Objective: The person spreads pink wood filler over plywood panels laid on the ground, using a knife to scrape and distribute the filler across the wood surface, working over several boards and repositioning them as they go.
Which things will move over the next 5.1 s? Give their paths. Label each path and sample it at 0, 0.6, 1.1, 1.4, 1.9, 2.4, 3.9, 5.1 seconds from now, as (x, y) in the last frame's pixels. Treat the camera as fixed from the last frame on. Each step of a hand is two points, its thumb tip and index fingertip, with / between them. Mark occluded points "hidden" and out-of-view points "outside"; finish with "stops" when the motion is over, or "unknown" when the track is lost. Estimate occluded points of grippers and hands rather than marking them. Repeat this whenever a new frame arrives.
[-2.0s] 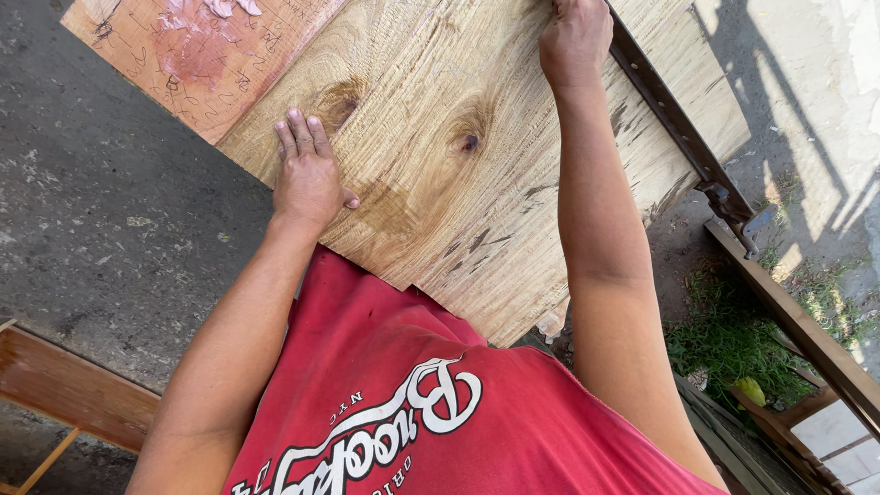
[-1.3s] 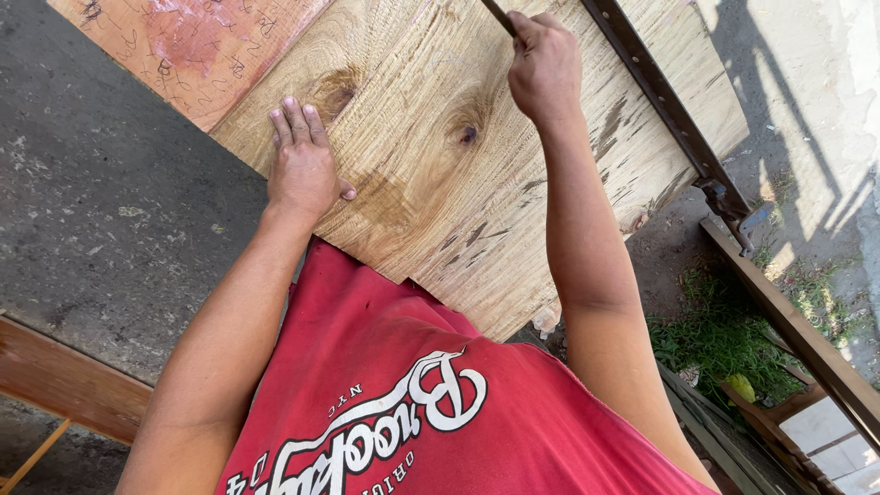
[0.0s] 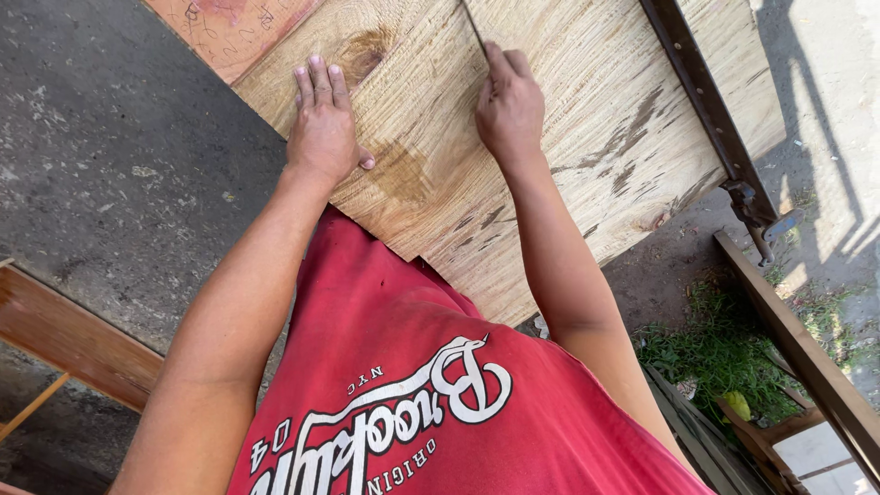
metal knife with dark handle: (476, 30) (475, 32) (522, 16) (551, 5) (528, 11) (505, 17) hidden (527, 3)
right hand: (506, 59)/(500, 30) (513, 57)/(499, 39) (536, 22)/outside (550, 22)/outside (556, 12)/outside (514, 51)/(514, 22) unknown

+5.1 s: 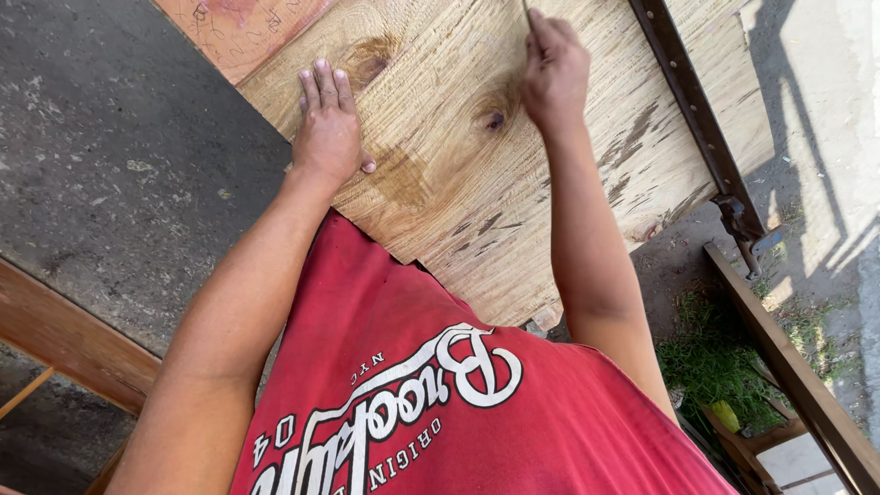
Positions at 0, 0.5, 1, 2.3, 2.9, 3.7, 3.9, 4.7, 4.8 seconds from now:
metal knife with dark handle: (528, 16) (470, 37) (447, 71) (467, 75) (445, 83) (388, 165) (423, 113) (468, 294) (469, 310)
left hand: (375, 167)/(336, 66) (378, 165)/(337, 60) (382, 163)/(341, 57) (388, 164)/(349, 55) (318, 196)/(287, 141) (229, 252)/(214, 237) (214, 230)/(199, 210) (364, 204)/(345, 174) (354, 202)/(337, 171)
right hand: (528, 28)/(524, 8) (491, 70)/(483, 53) (475, 124)/(463, 89) (472, 109)/(462, 79) (467, 110)/(460, 90) (422, 165)/(416, 145) (421, 153)/(420, 133) (463, 313)/(470, 300) (462, 327)/(469, 315)

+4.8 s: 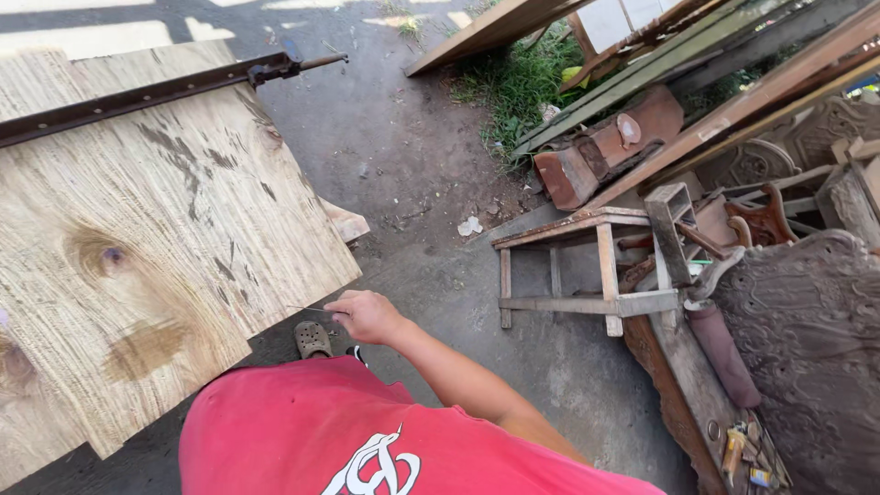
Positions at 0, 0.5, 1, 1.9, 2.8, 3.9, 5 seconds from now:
metal knife with dark handle: (318, 309) (256, 388) (137, 413) (246, 421) (264, 378) (254, 382) (145, 332)
left hand: (168, 410)/(148, 422) outside outside outside (171, 410)/(120, 357) (165, 418)/(111, 360) (149, 440)/(128, 404)
right hand: (334, 319)/(326, 310) (279, 391)/(271, 380) (144, 405)/(153, 401) (265, 417)/(259, 411) (285, 395)/(271, 380) (271, 399)/(255, 387) (177, 344)/(168, 331)

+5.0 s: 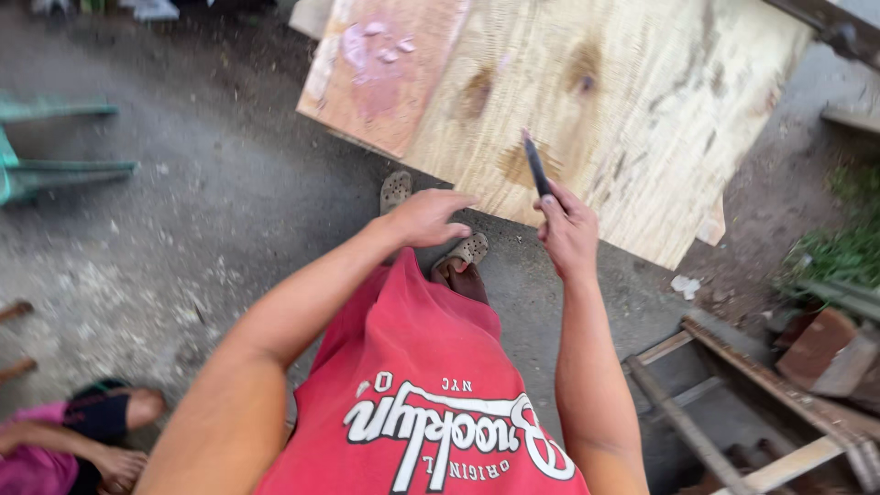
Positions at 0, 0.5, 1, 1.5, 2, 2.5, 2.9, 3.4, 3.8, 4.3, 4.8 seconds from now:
metal knife with dark handle: (536, 168) (435, 98) (446, 104) (443, 142) (490, 169) outside outside outside outside outside outside
left hand: (464, 233)/(472, 197) (261, 217)/(244, 201) (261, 223)/(246, 212) (118, 60)/(109, 35) outside outside outside outside outside stops
right hand: (545, 199)/(544, 182) (463, 134)/(450, 100) (460, 130)/(453, 101) (441, 167)/(449, 150) (484, 192)/(496, 181) outside outside outside outside outside outside

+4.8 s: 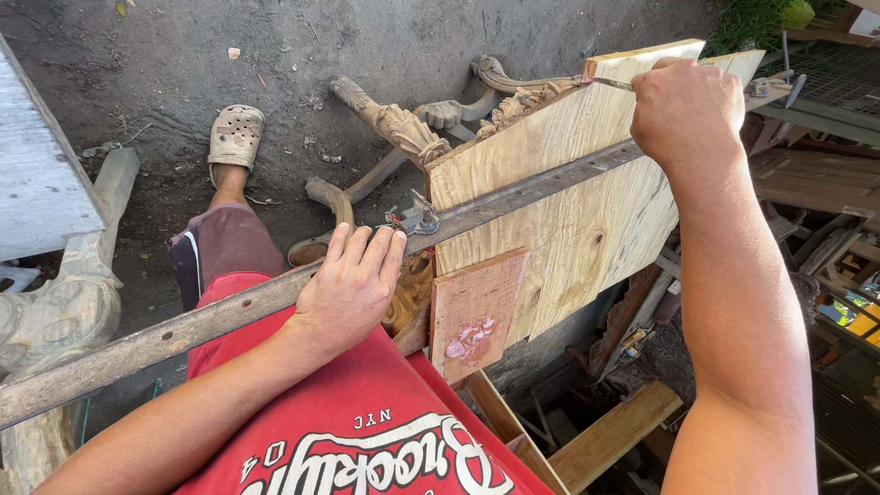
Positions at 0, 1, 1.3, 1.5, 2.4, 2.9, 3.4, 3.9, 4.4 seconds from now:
metal knife with dark handle: (615, 84) (616, 148) (571, 288) (534, 333) (461, 362) (458, 346) (508, 387) (533, 411) (606, 374)
left hand: (385, 277)/(395, 230) (376, 269)/(385, 227) (372, 258)/(380, 214) (364, 245)/(370, 202) (332, 200)/(333, 191) (352, 215)/(354, 200) (356, 263)/(371, 240) (474, 406)/(480, 394) (536, 334)/(538, 321)
right hand: (658, 96)/(644, 93) (635, 188)/(621, 174) (573, 311)/(574, 294) (535, 353)/(540, 338) (460, 382)/(466, 372) (448, 380)/(457, 359) (505, 408)/(512, 400) (533, 423)/(536, 415) (607, 388)/(610, 382)

